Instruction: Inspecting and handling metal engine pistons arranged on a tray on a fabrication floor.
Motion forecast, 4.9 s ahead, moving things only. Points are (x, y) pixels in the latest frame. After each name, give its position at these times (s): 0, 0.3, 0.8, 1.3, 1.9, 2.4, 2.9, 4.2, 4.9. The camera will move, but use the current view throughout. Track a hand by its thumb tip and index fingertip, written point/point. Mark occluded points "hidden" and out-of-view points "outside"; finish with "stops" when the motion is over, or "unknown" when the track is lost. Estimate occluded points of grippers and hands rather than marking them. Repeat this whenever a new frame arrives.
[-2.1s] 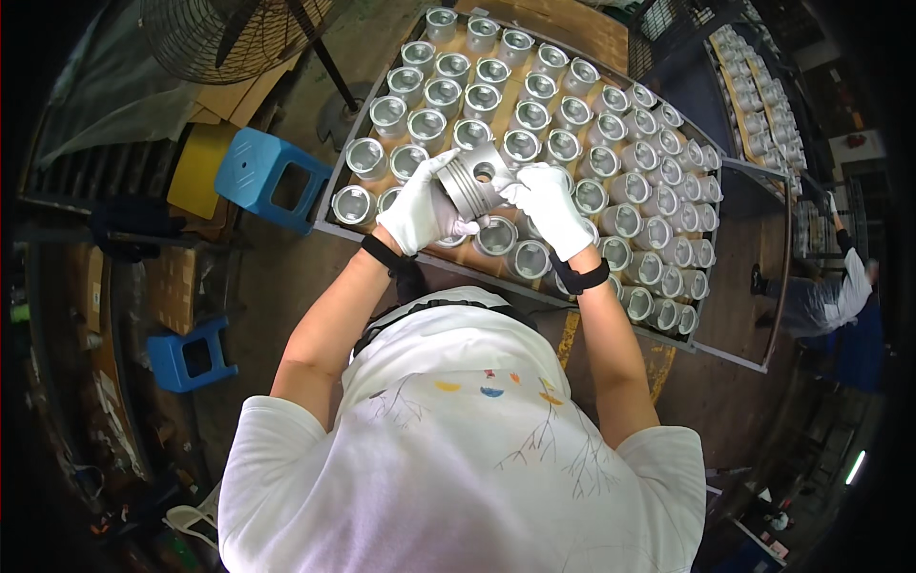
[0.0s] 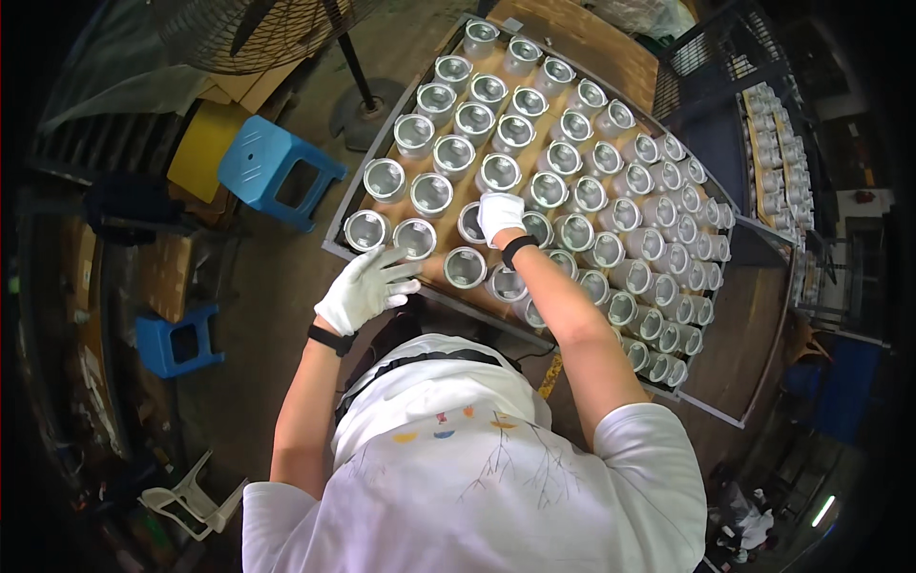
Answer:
silver metal piston: (498, 172) (496, 173) (505, 176) (531, 240) (529, 242) (516, 249) (521, 260) (462, 220) (399, 201)
left hand: (376, 246)/(412, 252) (367, 245)/(402, 250) (386, 231)/(420, 238) (501, 212)/(538, 239) (501, 212)/(532, 215) (491, 211)/(524, 221) (499, 226)/(516, 225) (429, 246)/(448, 232) (397, 172)/(425, 181)
right hand: (487, 209)/(488, 210) (484, 186)/(494, 185) (518, 178)/(513, 176) (552, 223)/(537, 211) (542, 256)/(545, 241) (533, 253)/(542, 260) (550, 222)/(537, 193) (499, 221)/(487, 213) (452, 212)/(428, 224)

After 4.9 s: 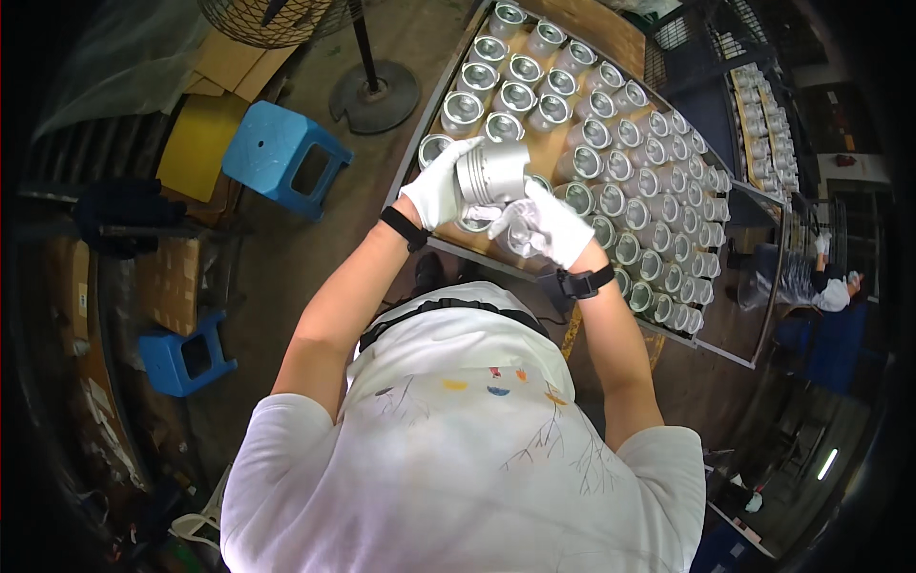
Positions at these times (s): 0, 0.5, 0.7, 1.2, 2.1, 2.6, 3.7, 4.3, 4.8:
silver metal piston: (492, 172) (514, 168) (531, 145) (557, 140) (552, 145) stops
silver metal piston: (551, 110) (551, 110) (551, 110) (551, 110) (551, 115) (575, 130) (560, 168) stops
left hand: (479, 145)/(504, 154) (501, 148)/(533, 184) (493, 140)/(528, 174) (422, 179)/(453, 189) (414, 197)/(441, 201) (461, 163)/(486, 175) (532, 141)/(555, 149) (538, 136)/(566, 154) (535, 140)/(561, 153)
right hand: (528, 183)/(499, 195) (551, 171)/(539, 178) (564, 160)/(556, 165) (562, 148)/(564, 151) (539, 126)/(542, 126) (588, 135)/(579, 128) (573, 185)/(573, 176) (571, 173)/(560, 153) (613, 126)/(585, 159)

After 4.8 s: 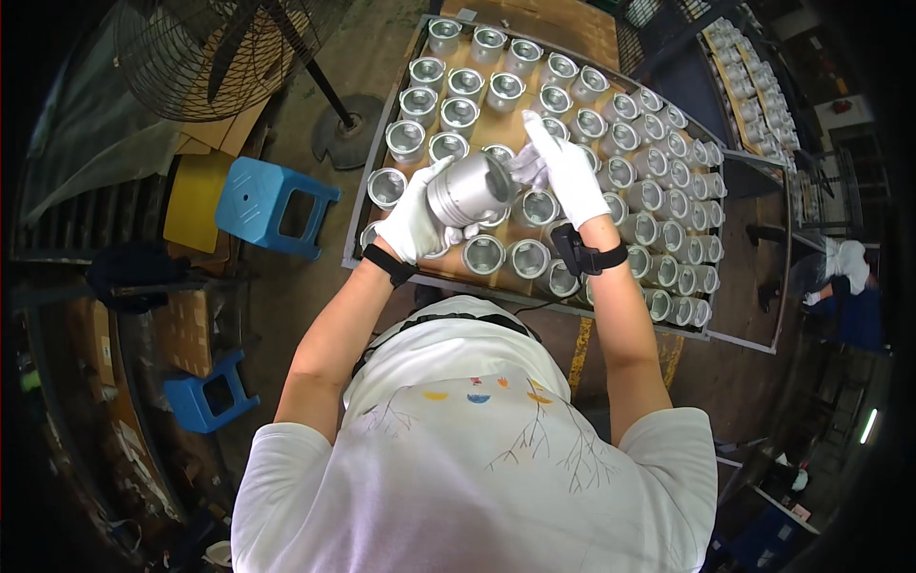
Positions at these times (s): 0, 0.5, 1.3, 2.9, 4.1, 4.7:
silver metal piston: (469, 189) (471, 208) (507, 129) stops
silver metal piston: (504, 90) (504, 90) (504, 90) (456, 163) (407, 183) (409, 170)
left hand: (451, 161)/(485, 167) (464, 179)/(490, 188) (421, 197)/(452, 208) (410, 147)/(451, 170) (370, 153)/(406, 165) (378, 138)/(418, 150)
right hand: (529, 125)/(517, 165) (490, 189)/(477, 159) (520, 124)/(524, 130) (466, 161)/(458, 145) (412, 184)/(417, 187) (485, 107)/(469, 148)

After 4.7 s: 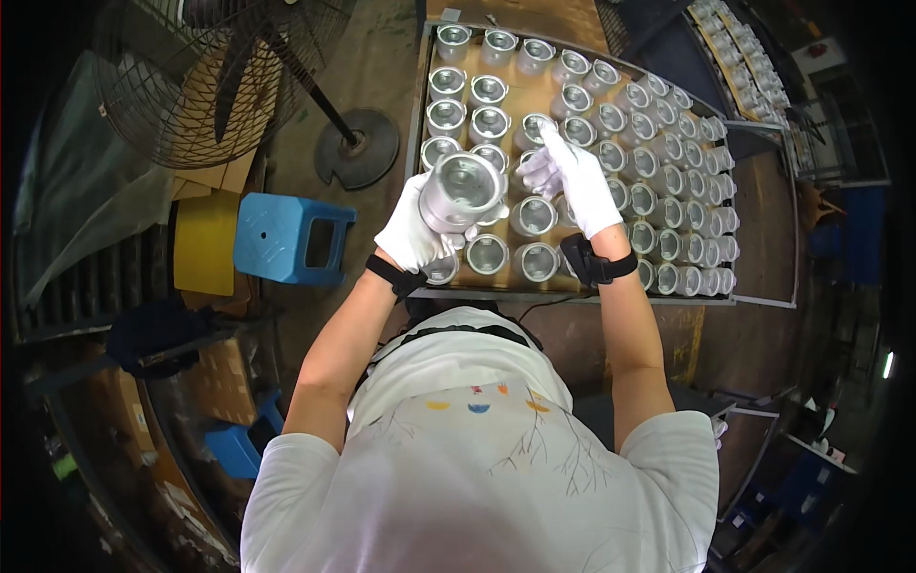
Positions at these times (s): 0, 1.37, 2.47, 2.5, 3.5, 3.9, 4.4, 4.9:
silver metal piston: (461, 192) (529, 99) hidden hidden hidden hidden hidden (533, 90)
silver metal piston: (485, 255) (485, 255) (486, 252) (486, 251) (595, 333) (589, 345) (582, 338) (507, 290)
left hand: (435, 165)/(479, 173) (432, 216)/(467, 225) (388, 234)/(419, 245) (386, 235)/(416, 246) (367, 249)/(389, 260) (372, 241)/(395, 253) (365, 240)/(388, 251) (462, 246)/(477, 275)
right hand: (548, 126)/(529, 166) (543, 96)/(545, 100) (478, 273)/(487, 269) (479, 270)/(490, 266) (595, 348)/(594, 339) (586, 359)/(585, 352) (579, 355)/(580, 347) (520, 307)/(513, 287)

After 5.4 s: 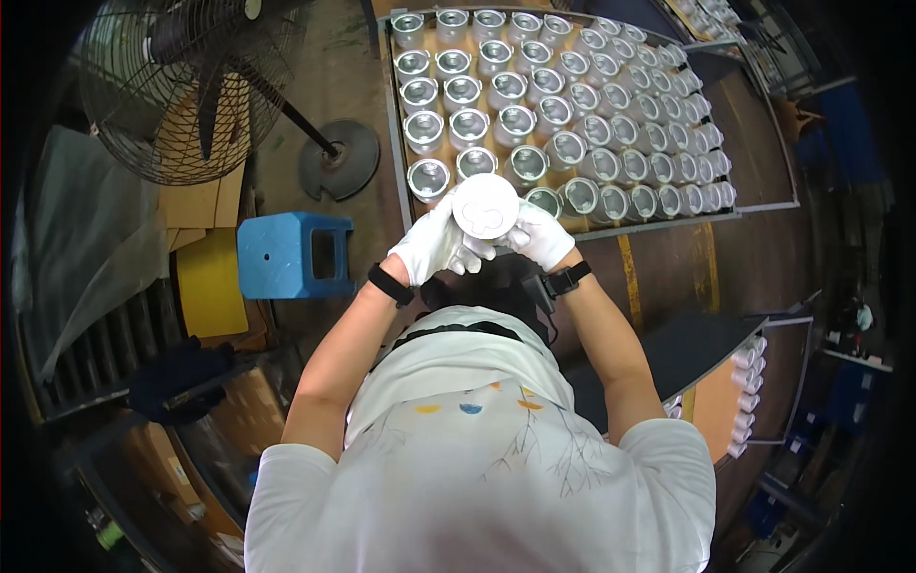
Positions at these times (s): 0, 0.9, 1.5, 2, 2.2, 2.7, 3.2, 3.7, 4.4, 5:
silver metal piston: (485, 206) (537, 159) (527, 160) (494, 172) (496, 174) (506, 217) (486, 216) (493, 219) stops
silver metal piston: (477, 163) (477, 163) (477, 163) (477, 163) (477, 163) (477, 163) (477, 163) (471, 170) (494, 170) (513, 177)
left hand: (456, 186)/(493, 215) (496, 148)/(512, 142) (489, 136)/(514, 136) (481, 157)/(503, 156) (479, 160)/(500, 152) (472, 197)/(503, 221) (415, 218)/(447, 221) (396, 229)/(427, 230) (460, 169)/(490, 183) (494, 157)/(533, 169)
right hand: (504, 222)/(489, 206) (548, 174)/(538, 148) (536, 151)/(520, 137) (566, 112)/(554, 145) (561, 126)/(551, 151) (507, 199)/(506, 196) (496, 209)/(498, 214) (469, 177)/(470, 176) (517, 153)/(502, 151) (524, 171)/(513, 159)

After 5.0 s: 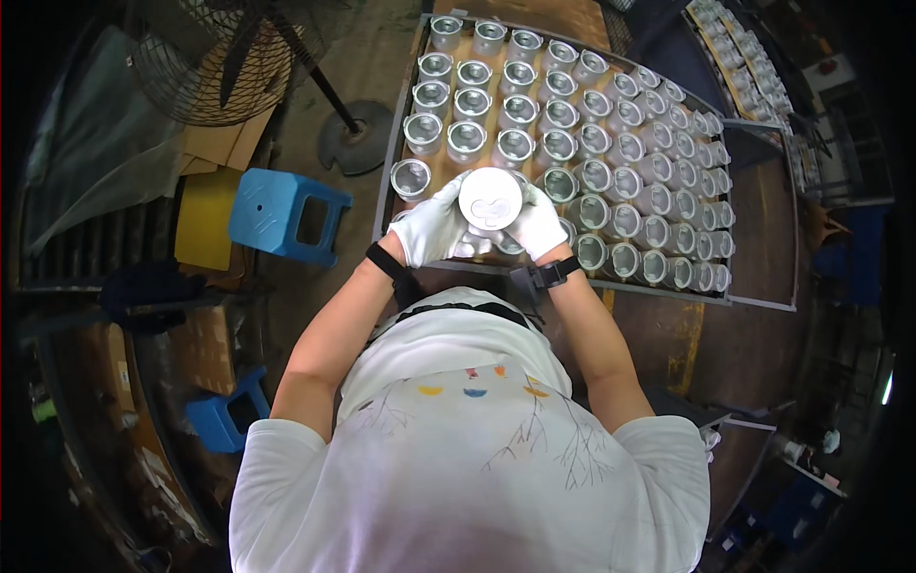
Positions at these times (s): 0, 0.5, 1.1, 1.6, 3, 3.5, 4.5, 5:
silver metal piston: (490, 199) (483, 179) (485, 203) (439, 193) (448, 173) stops
silver metal piston: (465, 139) (465, 139) (465, 139) (465, 139) (465, 139) (468, 143) (491, 188) (483, 172)
left hand: (465, 173)/(504, 195) (450, 160)/(472, 156) (458, 171)/(483, 176) (430, 171)/(457, 174) (365, 212)/(397, 219) (340, 226)/(371, 231) (472, 168)/(510, 185) (461, 157)/(477, 151)
right hand: (504, 196)/(497, 182) (502, 192)/(507, 180) (494, 169)/(488, 173) (531, 136)/(517, 170) (476, 159)/(480, 164) (471, 150)/(478, 148) (520, 178)/(506, 166) (502, 174)/(504, 167)

